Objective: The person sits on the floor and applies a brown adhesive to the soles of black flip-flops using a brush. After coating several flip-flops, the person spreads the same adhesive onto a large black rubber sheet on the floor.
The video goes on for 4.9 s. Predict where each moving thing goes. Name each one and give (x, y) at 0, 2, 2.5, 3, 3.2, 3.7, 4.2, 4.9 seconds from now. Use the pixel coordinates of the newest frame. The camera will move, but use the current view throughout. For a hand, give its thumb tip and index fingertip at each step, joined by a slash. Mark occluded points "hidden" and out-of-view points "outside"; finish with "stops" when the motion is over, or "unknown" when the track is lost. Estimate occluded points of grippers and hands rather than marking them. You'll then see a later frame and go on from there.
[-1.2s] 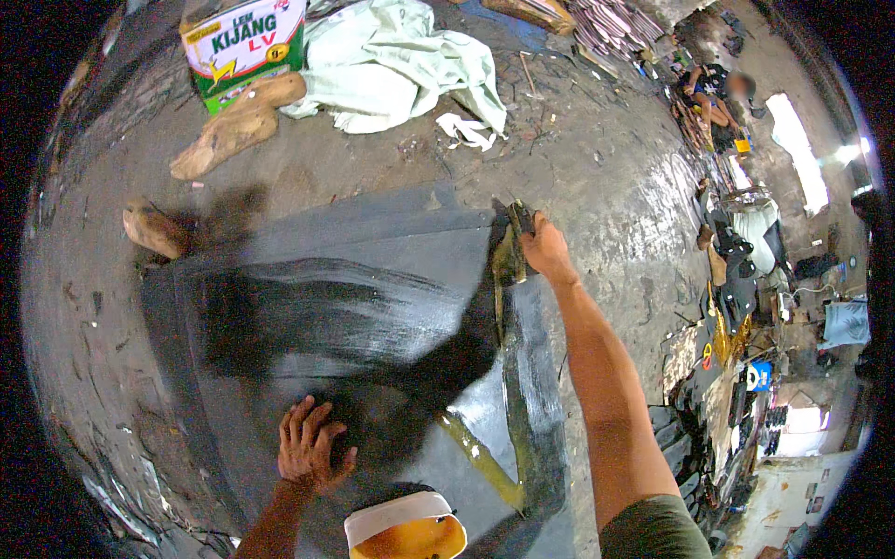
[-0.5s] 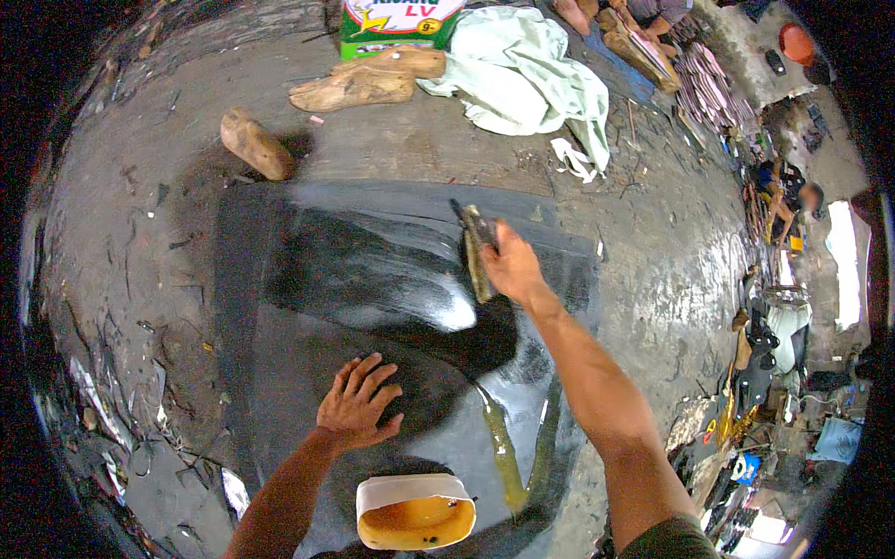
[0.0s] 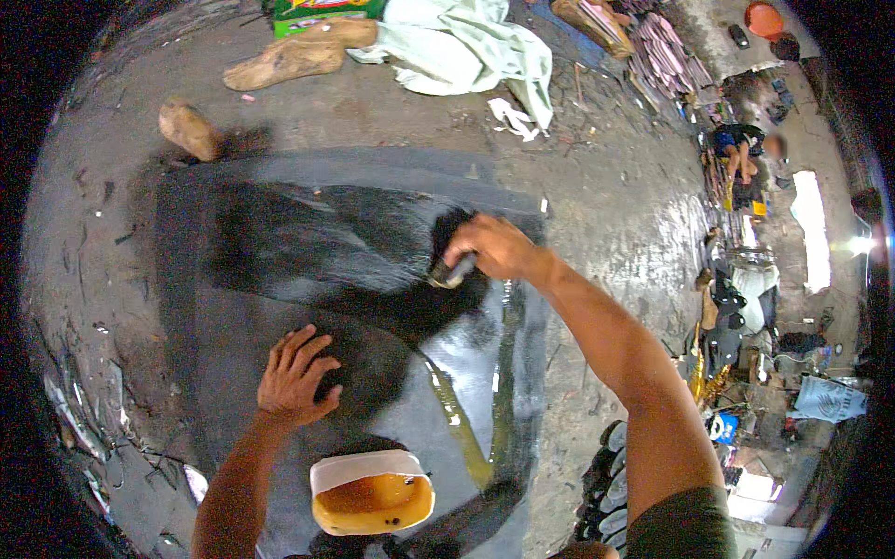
flat glue scraper: (453, 270) outside outside outside outside outside (505, 556) (522, 480)
left hand: (336, 389)/(332, 366) outside outside outside (506, 553)/(509, 550) (512, 533)/(513, 522) (518, 497)/(522, 483) (371, 529)/(385, 519)
right hand: (476, 257)/(452, 262) outside outside outside outside outside outside/(513, 552) (518, 490)/(526, 484)

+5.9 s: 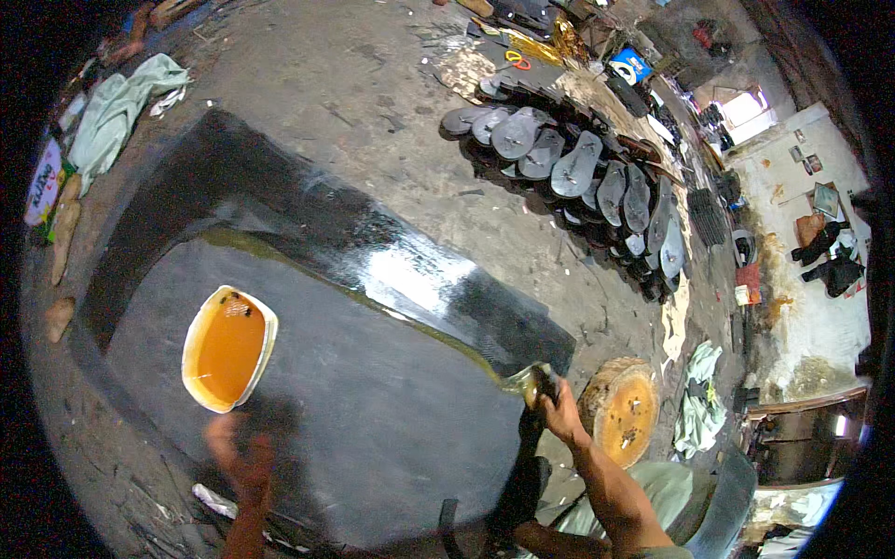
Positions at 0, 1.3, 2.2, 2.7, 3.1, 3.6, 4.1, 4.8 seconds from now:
flat glue scraper: (540, 384) (163, 248) (119, 368) (222, 303) (432, 366) (531, 400) (516, 384) (505, 452)
white plastic glue tub: (229, 349) (162, 515) (146, 512) stops
large black rubber sheet: (324, 335) (324, 335) (324, 335) (324, 335) (324, 335) (324, 335) (324, 335) (330, 369)
left hand: (261, 432)/(236, 408) (193, 554)/(191, 546) (227, 422)/(206, 400) (230, 427)/(207, 406) (219, 430)/(193, 407) (359, 552)/(372, 537) outside (245, 476)/(226, 463)
right hand: (544, 401)/(542, 378) (168, 256)/(170, 246) (120, 356)/(117, 365) (229, 289)/(215, 310) (464, 359)/(429, 362) (551, 406)/(532, 388) (533, 401)/(513, 378) (522, 451)/(525, 451)

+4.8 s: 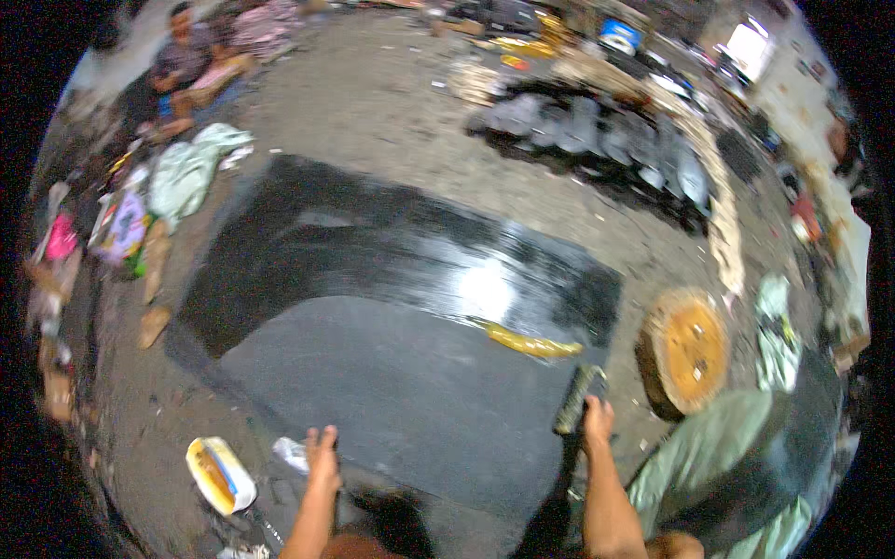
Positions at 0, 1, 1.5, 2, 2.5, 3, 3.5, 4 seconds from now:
flat glue scraper: (578, 398) (582, 392) (570, 388) (534, 308) (532, 299) (581, 342) (526, 299) (509, 440)
large black rubber sheet: (406, 328) (383, 315) (385, 320) (378, 308) (384, 311) (394, 302) (398, 288) (387, 302)
left hand: (327, 430)/(311, 430) (321, 426)/(295, 426) (274, 396)/(269, 403) (313, 410)/(313, 418) (313, 415)/(315, 423) (429, 454)/(426, 469) (386, 420)/(390, 428) (354, 410)/(361, 412)
right hand: (592, 393)/(598, 397) (594, 393)/(591, 388) (581, 385)/(580, 385) (543, 309)/(549, 302) (548, 294)/(529, 289) (586, 344)/(589, 327) (550, 312)/(537, 294) (527, 450)/(508, 437)

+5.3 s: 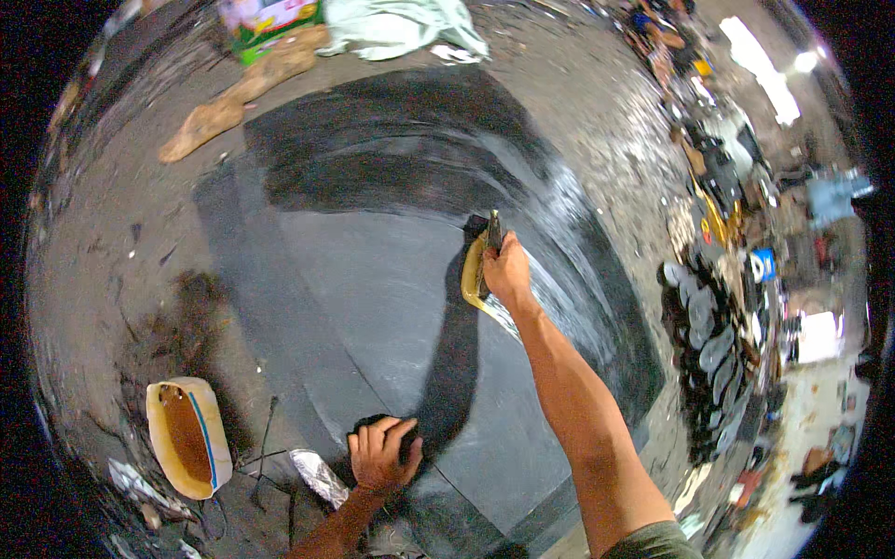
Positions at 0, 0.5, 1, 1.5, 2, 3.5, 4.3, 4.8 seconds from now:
flat glue scraper: (494, 235) (317, 194) (294, 224) (369, 331) (461, 458) (587, 428) (461, 335) (579, 471)
left hand: (417, 442)/(409, 422) (434, 447)/(422, 423) (436, 443)/(422, 418) (427, 439)/(413, 425) (362, 427)/(351, 412) (370, 434)/(369, 423) (385, 441)/(383, 428) (376, 436)/(375, 426)
right hand: (488, 251)/(501, 247) (327, 208)/(333, 190) (316, 219)/(297, 215) (385, 319)/(365, 321) (491, 449)/(458, 448) (571, 434)/(577, 422) (485, 328)/(461, 331) (594, 475)/(579, 466)

